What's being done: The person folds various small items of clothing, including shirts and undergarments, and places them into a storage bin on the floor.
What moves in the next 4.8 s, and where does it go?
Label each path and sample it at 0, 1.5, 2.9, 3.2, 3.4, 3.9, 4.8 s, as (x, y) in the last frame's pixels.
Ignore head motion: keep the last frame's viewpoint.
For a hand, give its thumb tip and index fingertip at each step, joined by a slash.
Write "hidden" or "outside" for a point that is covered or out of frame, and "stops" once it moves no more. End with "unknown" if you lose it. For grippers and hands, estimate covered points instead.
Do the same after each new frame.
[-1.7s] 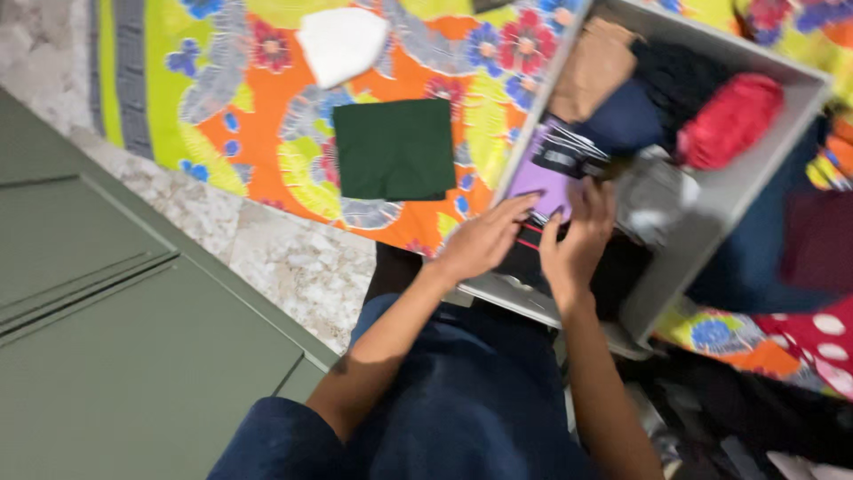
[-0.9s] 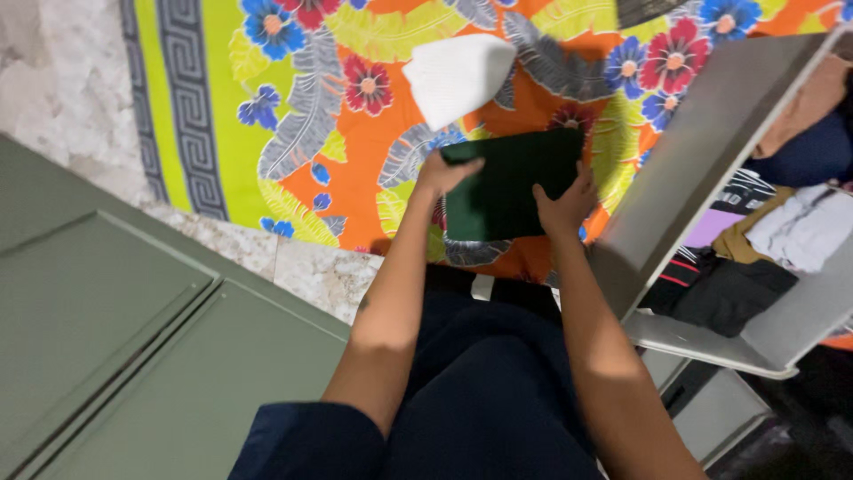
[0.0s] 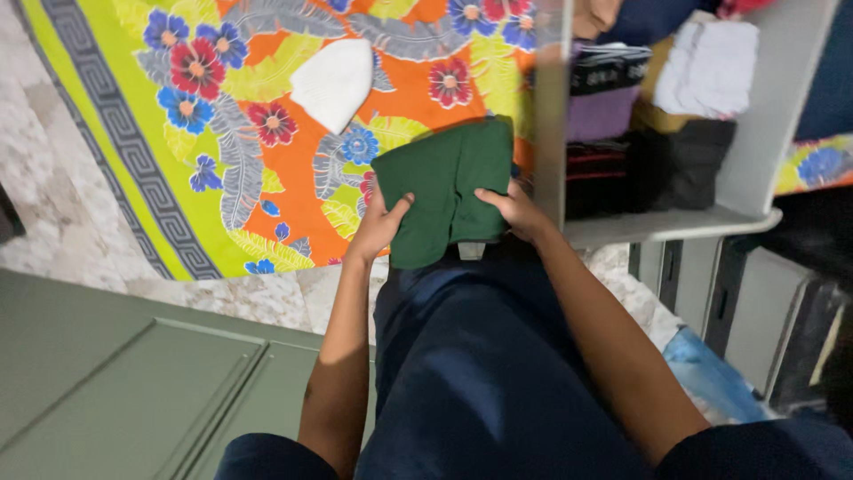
dark green folded garment: (444, 189) (724, 125) (725, 113) (703, 151) stops
left hand: (411, 195)/(401, 167) (684, 139)/(658, 97) (717, 134)/(710, 96) (589, 90)/(596, 75) (472, 72)/(469, 65) outside outside
right hand: (478, 194)/(474, 179) (775, 145)/(796, 140) (738, 120)/(768, 81) (673, 94)/(680, 76) (559, 52)/(556, 41) outside outside

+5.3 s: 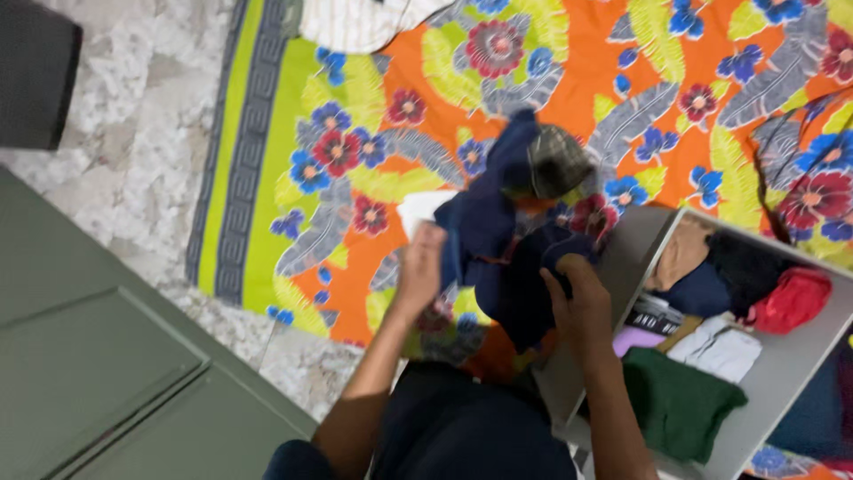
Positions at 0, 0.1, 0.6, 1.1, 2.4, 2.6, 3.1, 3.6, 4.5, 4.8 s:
white knit cap: (420, 211) (420, 211) (420, 211) (440, 242) (563, 436) (616, 477) outside outside (678, 459) (733, 466)
navy underwear: (482, 207) (441, 218) (270, 258) (277, 275) stops
navy underwear: (530, 283) (521, 310) (369, 260) (350, 250) stops
left hand: (437, 233)/(442, 240) (384, 243)/(391, 248) (246, 320)/(202, 307) (416, 331)/(412, 312) (570, 422)/(568, 408) (626, 428)/(627, 407) outside/(707, 455) (693, 469)/(690, 435) (686, 385)/(682, 395) (693, 394)/(666, 371)
right hand: (545, 277)/(561, 268) (530, 293)/(545, 286) (377, 336)/(371, 304) (461, 252)/(468, 244) (556, 440)/(559, 415) (619, 479)/(607, 436) outside/(674, 459) outside/(694, 466) outside/(706, 461) outside/(744, 471)

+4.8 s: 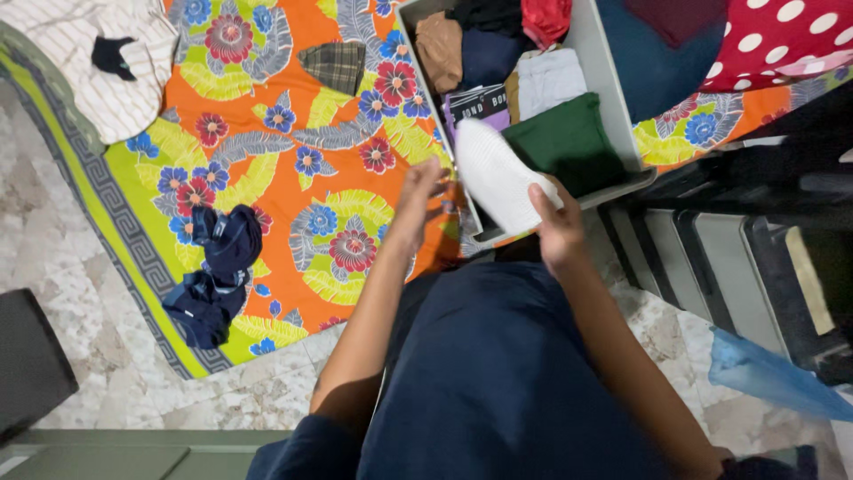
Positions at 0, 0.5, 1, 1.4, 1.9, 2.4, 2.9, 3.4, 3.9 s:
white knit cap: (501, 177) (636, 114) (704, 36) (709, 92) stops
olive plaid cap: (333, 65) (333, 65) (333, 65) (333, 65) (333, 65) (339, 124) (407, 245) (430, 261) (450, 258)
left hand: (434, 158)/(439, 160) (628, 93)/(625, 85) (678, 83)/(659, 50) (538, 118)/(540, 113) (406, 204)/(415, 201) (370, 267)/(366, 262) (404, 254)/(390, 226) (378, 250)/(388, 229) (383, 266)/(393, 236)
right hand: (529, 186)/(519, 173) (666, 131)/(670, 108) (734, 48)/(736, 18) (621, 101)/(617, 90) (390, 142)/(389, 139) (359, 147)/(362, 140) (416, 253)/(420, 236) (441, 226)/(437, 183) (453, 211)/(435, 212)

